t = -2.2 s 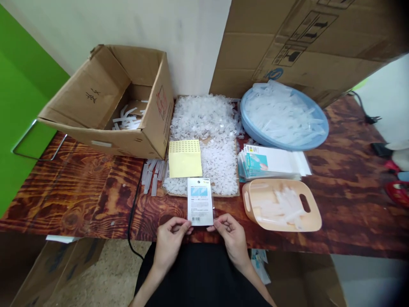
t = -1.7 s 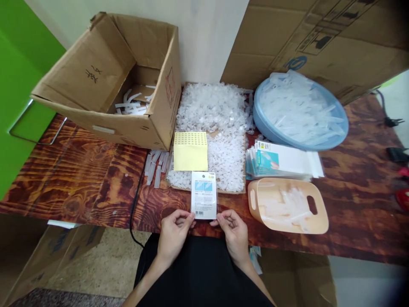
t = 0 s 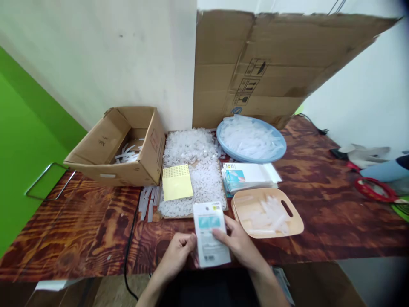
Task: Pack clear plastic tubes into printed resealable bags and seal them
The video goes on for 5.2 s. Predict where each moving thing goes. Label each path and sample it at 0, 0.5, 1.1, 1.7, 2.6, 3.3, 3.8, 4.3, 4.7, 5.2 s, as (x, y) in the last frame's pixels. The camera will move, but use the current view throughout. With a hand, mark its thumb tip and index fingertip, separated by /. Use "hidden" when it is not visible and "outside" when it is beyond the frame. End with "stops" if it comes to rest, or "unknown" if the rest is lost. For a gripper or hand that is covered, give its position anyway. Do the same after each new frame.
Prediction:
printed resealable bag: hidden hidden hidden hidden hidden hidden hidden hidden (256, 172) (207, 171)
clear plastic tube: hidden hidden hidden (207, 204) (224, 188) (205, 191) (206, 196) (222, 197) (267, 191) (264, 186)
left hand: (197, 233)/(205, 252) (200, 202)/(202, 204) (195, 190)/(195, 190) (199, 201)/(200, 199) (206, 159)/(203, 158) (198, 189)/(199, 187) (202, 195)/(202, 195) (217, 197)/(217, 200) (229, 171)/(223, 166) (195, 171)/(193, 173)
right hand: (218, 232)/(211, 221) (288, 171)/(282, 171) (242, 153)/(241, 151) (205, 203)/(201, 204) (219, 185)/(218, 185) (208, 194)/(203, 189) (209, 196)/(205, 197) (225, 197)/(219, 197) (260, 191)/(260, 185) (260, 186)/(259, 179)

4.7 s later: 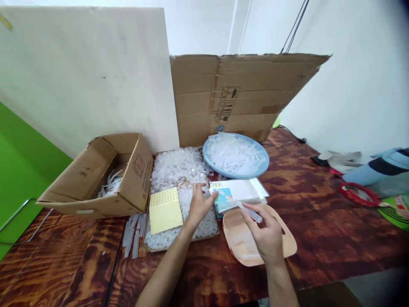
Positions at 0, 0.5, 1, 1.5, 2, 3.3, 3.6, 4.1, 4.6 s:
printed resealable bag: (238, 192) (190, 195) (168, 213) (173, 220) (185, 229) (170, 218) (172, 217) (179, 220) (177, 219)
clear plastic tube: (249, 212) (247, 207) (239, 204) (210, 213) hidden hidden hidden hidden hidden
clear plastic tube: hidden hidden hidden hidden hidden hidden (239, 225) (197, 216) hidden
left hand: (214, 192)/(208, 187) (179, 195)/(179, 196) (159, 207)/(160, 206) (157, 218)/(161, 220) (166, 224)/(170, 226) (165, 224)/(161, 219) (163, 223)/(163, 219) (166, 224)/(169, 220) unknown
right hand: (243, 213)/(243, 206) (243, 208)/(242, 199) (238, 206)/(245, 198) (209, 216)/(211, 210) (212, 215)/(219, 212) (242, 235)/(234, 233) (237, 226)/(235, 225) (203, 225)/(199, 220) (199, 229)/(193, 211)

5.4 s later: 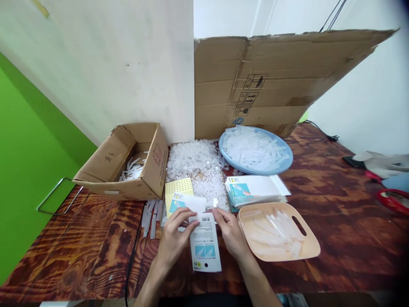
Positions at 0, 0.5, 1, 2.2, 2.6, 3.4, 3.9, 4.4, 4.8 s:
printed resealable bag: (204, 241) (205, 255) (206, 258) (191, 223) (193, 221) (186, 220) (190, 223) (189, 241) (193, 242)
left hand: (197, 221)/(199, 212) (197, 231)/(197, 226) (199, 232)/(198, 229) (180, 218)/(178, 219) (182, 219)/(182, 220) (170, 211)/(165, 206) (174, 213)/(169, 210) (188, 224)/(193, 221) (197, 212)/(201, 209)
right hand: (212, 210)/(207, 218) (210, 216)/(205, 223) (210, 217)/(206, 225) (213, 222)/(216, 232) (216, 216)/(217, 228) (209, 221)/(213, 235) (211, 220)/(213, 231) (206, 214)/(201, 214) (201, 212)/(195, 216)

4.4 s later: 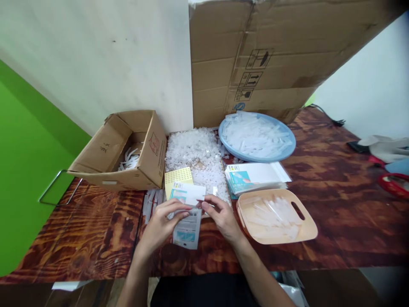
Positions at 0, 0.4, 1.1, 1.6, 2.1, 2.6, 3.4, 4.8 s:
printed resealable bag: (188, 229) (192, 230) (194, 218) (200, 206) (193, 195) (194, 199) (197, 225) (195, 223)
left hand: (186, 213)/(191, 210) (196, 201)/(200, 198) (118, 139)/(115, 135) (171, 194)/(174, 180) (184, 195)/(185, 187) (180, 199)/(184, 198) (192, 247)/(192, 250) (188, 241)/(190, 252)
right hand: (204, 203)/(200, 203) (199, 201)/(194, 205) (208, 201)/(201, 202) (217, 195)/(210, 193) (202, 193)/(198, 183) (209, 196)/(205, 194) (214, 246)/(215, 244) (207, 235)/(212, 245)

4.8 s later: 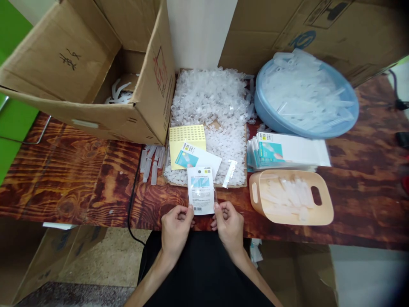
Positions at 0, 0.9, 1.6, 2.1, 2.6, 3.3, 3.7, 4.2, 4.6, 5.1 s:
printed resealable bag: (201, 190) (205, 197) (266, 226) hidden hidden hidden hidden hidden hidden hidden
printed resealable bag: (201, 161) (201, 161) (201, 161) (208, 166) (201, 167) (208, 162) stops
clear plastic tube: hidden hidden hidden hidden hidden (312, 154) (223, 151) (235, 157) (224, 159) (216, 165)
left hand: (193, 207)/(193, 215) (207, 214)/(204, 216) (252, 241)/(251, 229) (220, 163)/(226, 152) (215, 142)/(221, 141) (222, 130)/(224, 127) (222, 145)/(212, 137) (210, 138)/(202, 142) (223, 157)/(222, 150) (209, 165)/(201, 159)
right hand: (214, 204)/(217, 213) (211, 213)/(217, 195) (298, 235)/(277, 207) (385, 157)/(355, 149) (284, 106)/(277, 107) (309, 153)/(290, 151) (222, 152)/(222, 140) (226, 154)/(223, 149) (219, 158)/(215, 145) (218, 169)/(215, 161)

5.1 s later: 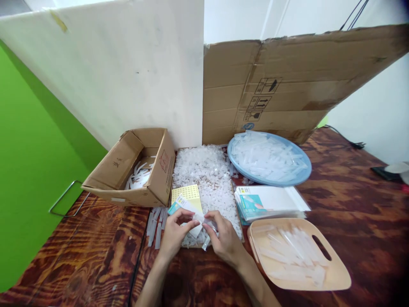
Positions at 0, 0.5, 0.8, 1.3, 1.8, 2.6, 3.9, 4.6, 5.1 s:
clear plastic tube: (204, 221) (208, 228) (211, 233) (214, 236) (214, 238) (213, 240) (221, 229) (217, 229) (214, 231)
left hand: (199, 221)/(194, 216) (204, 228)/(200, 223) (207, 233)/(204, 233) (209, 237)/(205, 240) (202, 228)/(203, 238) (205, 240)/(210, 242) (198, 222)/(200, 219) (207, 236)/(209, 230) (200, 233)/(202, 232)
right hand: (206, 224)/(203, 217) (211, 230)/(207, 227) (212, 234)/(211, 234) (214, 236)/(215, 239) (211, 239)/(213, 241) (213, 237)/(215, 246) (217, 229)/(217, 228) (209, 228)/(214, 236) (210, 231)/(205, 226)

